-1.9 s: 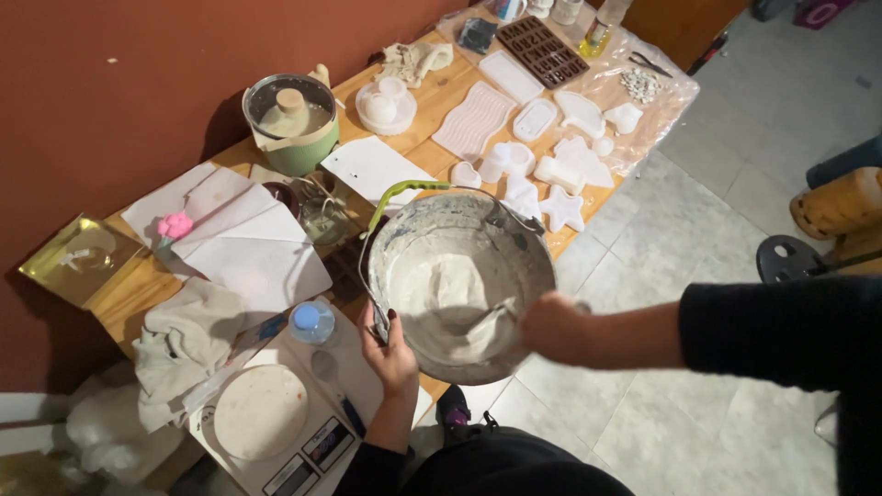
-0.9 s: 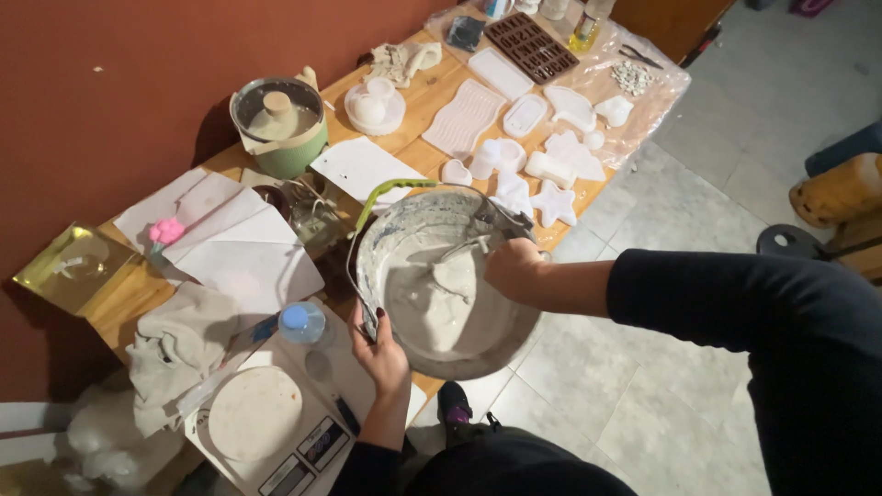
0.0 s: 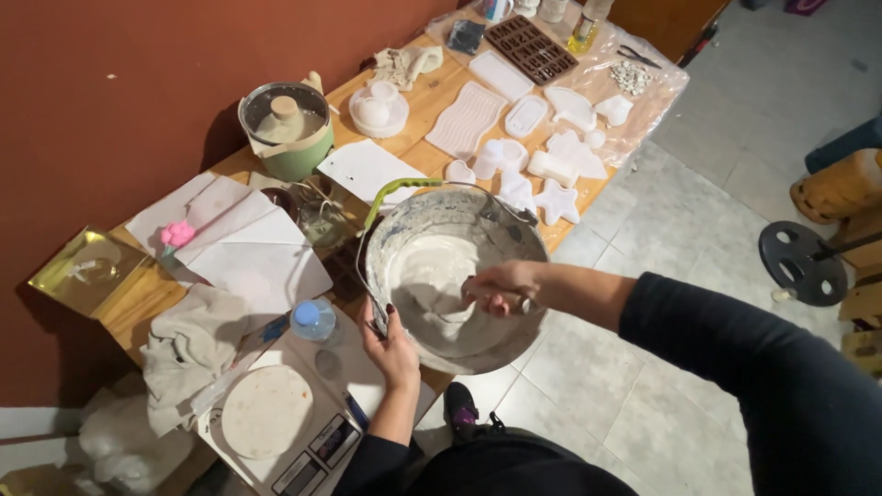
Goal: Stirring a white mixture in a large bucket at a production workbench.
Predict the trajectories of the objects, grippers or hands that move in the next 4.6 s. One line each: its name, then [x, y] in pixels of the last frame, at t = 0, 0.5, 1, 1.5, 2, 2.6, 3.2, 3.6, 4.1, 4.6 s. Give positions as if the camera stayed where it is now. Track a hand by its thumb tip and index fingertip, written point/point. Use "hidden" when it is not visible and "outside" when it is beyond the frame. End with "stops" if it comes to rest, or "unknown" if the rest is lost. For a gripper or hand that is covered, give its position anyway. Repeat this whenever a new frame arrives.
metal mixing trowel: [469, 292] [497, 270] [483, 315] [493, 278] [483, 290] [481, 279] [483, 309] [485, 243] [464, 314] [499, 249]
right hand: [470, 288]/[469, 305] [520, 297]/[519, 284] [499, 332]/[516, 340] [498, 270]/[498, 287] [517, 329]/[512, 314] [489, 269]/[498, 289] [528, 341]/[522, 325] [507, 275]/[509, 269] [506, 355]/[497, 343] [509, 279]/[512, 271]

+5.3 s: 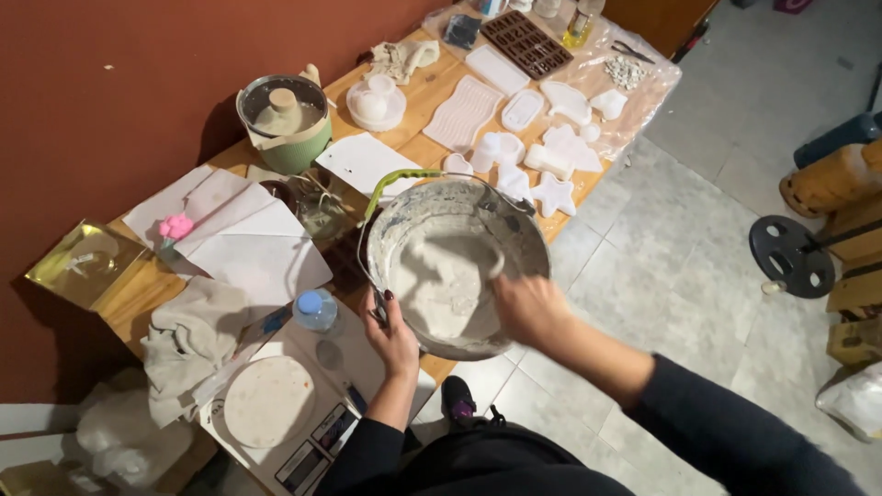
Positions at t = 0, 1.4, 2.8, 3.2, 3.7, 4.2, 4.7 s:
metal mixing trowel: [492, 267] [465, 304] [442, 265] [514, 272] [438, 262] [469, 227] [475, 280]
right hand: [504, 297]/[506, 291] [480, 341]/[469, 317] [454, 263]/[454, 271] [558, 254]/[547, 262] [458, 252]/[462, 258] [479, 202]/[476, 211] [506, 262]/[503, 272]

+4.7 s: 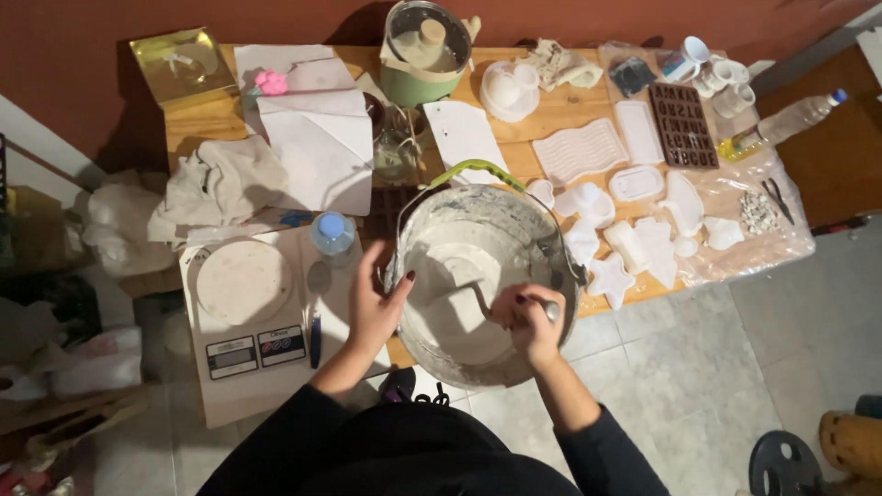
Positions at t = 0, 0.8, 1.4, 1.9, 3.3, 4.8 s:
metal mixing trowel: [485, 303] [509, 306] [464, 257] [515, 294] [489, 265] [527, 257]
left hand: [407, 275]/[383, 245] [402, 255]/[396, 235] stops
right hand: [523, 307]/[515, 314] [549, 315]/[544, 323] [493, 266]/[488, 266] [563, 302]/[555, 303] [518, 275]/[517, 285] [586, 248]/[580, 257]

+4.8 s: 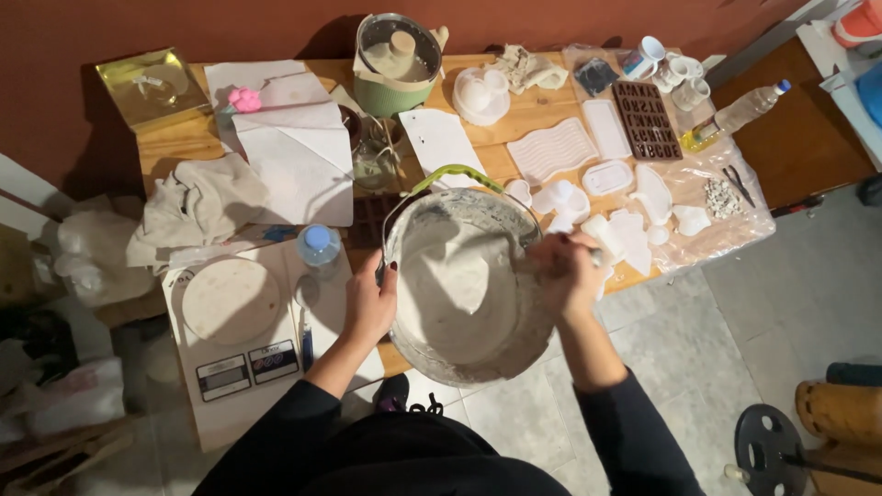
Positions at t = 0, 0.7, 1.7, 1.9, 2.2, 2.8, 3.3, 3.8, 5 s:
metal mixing trowel: [518, 258] [491, 325] [509, 287] [493, 290] [472, 322] [506, 302] [479, 306] [472, 320] [520, 272]
left hand: [392, 267]/[387, 248] [391, 267]/[386, 248] [397, 271]/[382, 254] [394, 277]/[382, 260] [393, 274]/[387, 261] stops
right hand: [573, 245]/[569, 254] [530, 312]/[523, 325] [536, 295]/[536, 283] [504, 309]/[506, 306] [473, 332]/[476, 337] [513, 336]/[513, 325] [503, 310]/[499, 315] [502, 359]/[493, 343] [536, 301]/[541, 299]

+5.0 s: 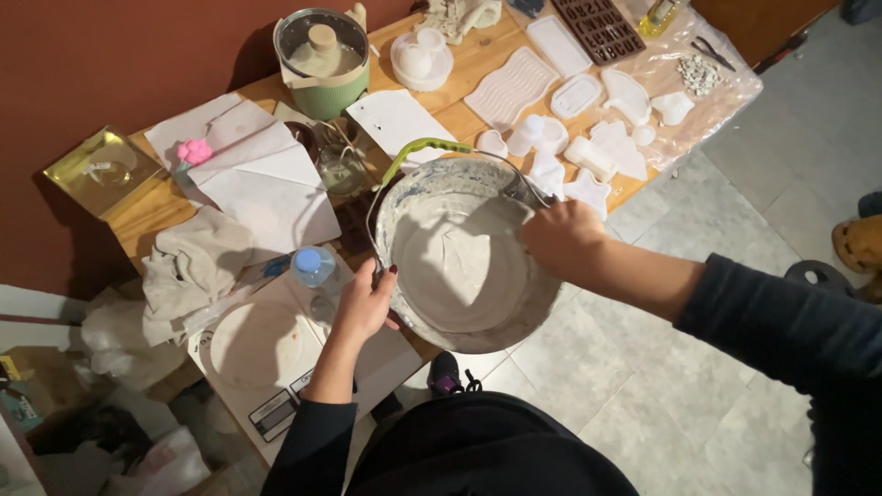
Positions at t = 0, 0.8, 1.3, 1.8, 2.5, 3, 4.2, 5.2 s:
metal mixing trowel: [515, 223] [465, 208] [470, 291] [468, 282] [449, 245] [499, 276] [512, 261] [519, 240]
left hand: [394, 270]/[388, 262] [388, 273]/[381, 265] [388, 273]/[383, 261] [392, 269]/[387, 258] [393, 274]/[390, 262] [393, 271]/[387, 261] [404, 297]/[405, 298] [400, 298]/[399, 300]
right hand: [540, 245]/[545, 241] [489, 221]/[492, 207] [520, 310]/[522, 305] [485, 299]/[500, 300] [483, 279]/[482, 272] [522, 295]/[517, 285] [520, 267]/[517, 270] [543, 230]/[542, 231]

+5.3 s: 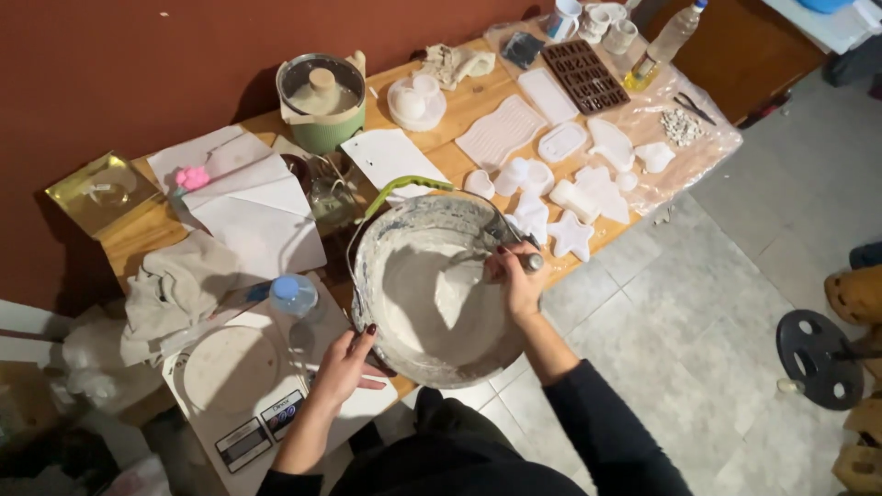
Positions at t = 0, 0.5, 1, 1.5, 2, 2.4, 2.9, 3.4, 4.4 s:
metal mixing trowel: [485, 262] [470, 299] [474, 276] [419, 272] [433, 321] [432, 249] [393, 293] [460, 298] [399, 258]
right hand: [506, 253]/[506, 258] [488, 294]/[483, 295] [491, 285]/[492, 293] [426, 239]/[422, 248] [448, 327]/[443, 330] [448, 210]/[443, 218] [403, 284]/[404, 292] [480, 289]/[479, 305] [401, 246]/[400, 255]

